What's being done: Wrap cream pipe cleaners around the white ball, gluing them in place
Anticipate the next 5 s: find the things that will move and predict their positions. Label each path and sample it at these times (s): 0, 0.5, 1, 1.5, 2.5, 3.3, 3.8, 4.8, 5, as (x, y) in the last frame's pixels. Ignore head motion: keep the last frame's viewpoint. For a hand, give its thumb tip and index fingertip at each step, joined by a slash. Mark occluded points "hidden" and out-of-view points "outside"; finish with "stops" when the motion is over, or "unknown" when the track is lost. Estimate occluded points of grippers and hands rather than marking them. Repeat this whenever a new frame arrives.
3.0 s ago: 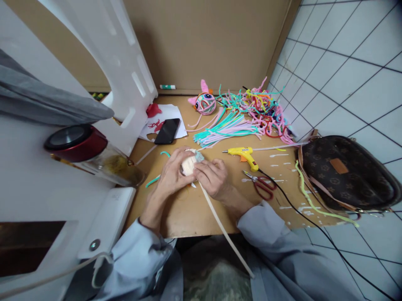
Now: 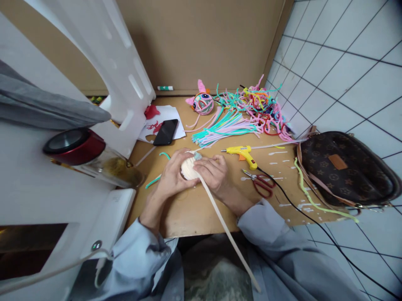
long cream pipe cleaner: (226, 229) (228, 225) (218, 229) (225, 226) (222, 228) (219, 230) (220, 231) (228, 231) (227, 231)

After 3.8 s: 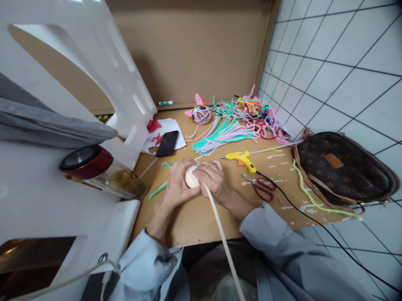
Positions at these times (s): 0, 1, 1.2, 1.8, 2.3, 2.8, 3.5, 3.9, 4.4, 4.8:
long cream pipe cleaner: (223, 237) (231, 236) (230, 236) (239, 232) (184, 242) (240, 230) (162, 248) (153, 236) (133, 241) (126, 247)
yellow hot glue gun: (241, 157) (241, 157) (241, 157) (241, 157) (241, 157) (241, 157) (241, 157) (241, 156) (239, 146) (213, 143)
left hand: (202, 182)/(195, 166) (205, 186)/(196, 167) (205, 187)/(198, 167) (202, 183)/(191, 159) (199, 181)/(192, 161) (202, 183)/(198, 166) (200, 182)/(198, 165) (197, 177)/(188, 162) (194, 176)/(187, 161) (196, 180)/(188, 163)
right hand: (199, 177)/(192, 176) (201, 174)/(193, 174) (202, 173)/(193, 173) (200, 173)/(194, 167) (196, 174)/(191, 169) (202, 171)/(196, 172) (198, 173)/(194, 169) (235, 158)/(248, 156) (237, 156)/(244, 149) (219, 151)/(221, 146)

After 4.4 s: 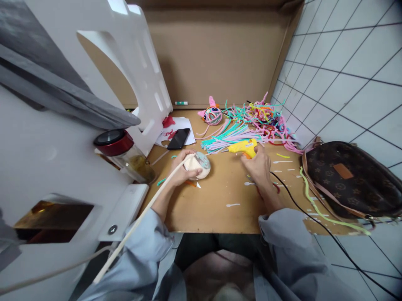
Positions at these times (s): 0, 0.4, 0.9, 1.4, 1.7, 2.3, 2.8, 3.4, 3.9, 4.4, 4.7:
long cream pipe cleaner: (139, 219) (134, 222) (135, 223) (140, 220) (141, 220) (143, 219) (144, 219) (145, 219) (153, 224) (161, 228) (186, 227)
yellow hot glue gun: (246, 147) (222, 140) (222, 149) (221, 148) (220, 148) (220, 148) (220, 147) (222, 147) (236, 154) (239, 157) (239, 157)
left hand: (200, 170)/(195, 156) (202, 173)/(196, 157) (202, 175)/(196, 157) (203, 175)/(197, 155) (203, 175)/(198, 157) (203, 175)/(197, 157) (204, 176)/(197, 157) (204, 176)/(198, 157) (205, 178)/(199, 157) (202, 174)/(201, 158) (205, 179)/(203, 159)
right hand: (243, 156)/(251, 151) (226, 149)/(229, 144) (225, 155)/(228, 152) (223, 154)/(226, 153) (223, 154)/(224, 151) (224, 155)/(224, 151) (224, 155)/(224, 152) (225, 156)/(225, 153) (235, 160)/(242, 157) (192, 177)/(186, 171) (205, 175)/(197, 174)

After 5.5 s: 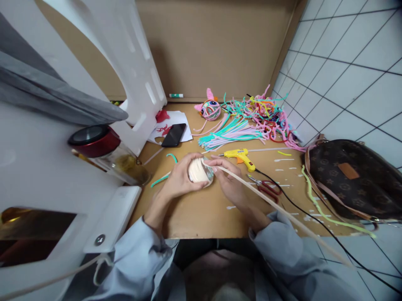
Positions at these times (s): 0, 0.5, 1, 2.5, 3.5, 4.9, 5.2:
long cream pipe cleaner: (280, 210) (281, 201) (283, 195) (280, 178) (280, 195) (274, 205) (279, 211)
left hand: (206, 181)/(202, 158) (207, 182)/(204, 158) (208, 182)/(205, 162) (207, 180)/(203, 163) (201, 168)/(200, 163) stops
right hand: (213, 167)/(208, 167) (212, 168)/(206, 167) (213, 168)/(210, 169) (208, 173)/(208, 175) (205, 176)/(203, 178) (209, 180)/(206, 182) (208, 179)/(204, 182)

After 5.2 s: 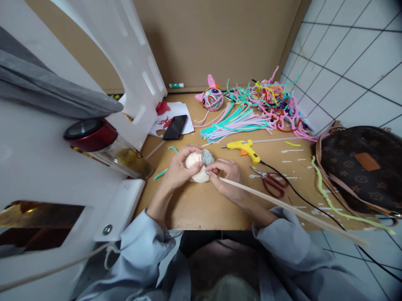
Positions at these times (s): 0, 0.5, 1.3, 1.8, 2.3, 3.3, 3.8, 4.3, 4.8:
long cream pipe cleaner: (286, 206) (278, 210) (273, 215) (270, 222) (272, 217) (276, 213) (274, 212) stops
left hand: (204, 163)/(201, 156) (204, 162)/(201, 155) (196, 153)/(202, 156) (200, 156)/(201, 156) (201, 155)/(200, 155) (199, 157)/(194, 144) (199, 156)/(196, 147) (199, 154)/(200, 155) (197, 154)/(201, 155)

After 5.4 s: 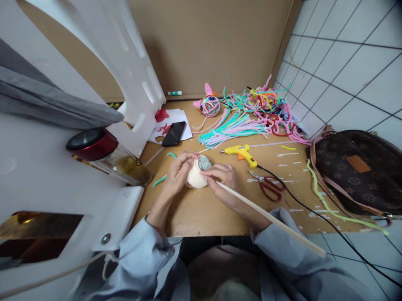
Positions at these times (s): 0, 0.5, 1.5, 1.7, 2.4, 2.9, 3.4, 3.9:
long cream pipe cleaner: (269, 216) (269, 216) (267, 213) (267, 212) (269, 208) (277, 203) (280, 199) (281, 200)
left hand: (192, 161)/(198, 160) (189, 162)/(198, 160) (190, 162)/(194, 154) (190, 160)/(192, 151) (206, 182)/(199, 157) (205, 180)/(199, 161) (205, 181)/(199, 158) (206, 180)/(201, 162)

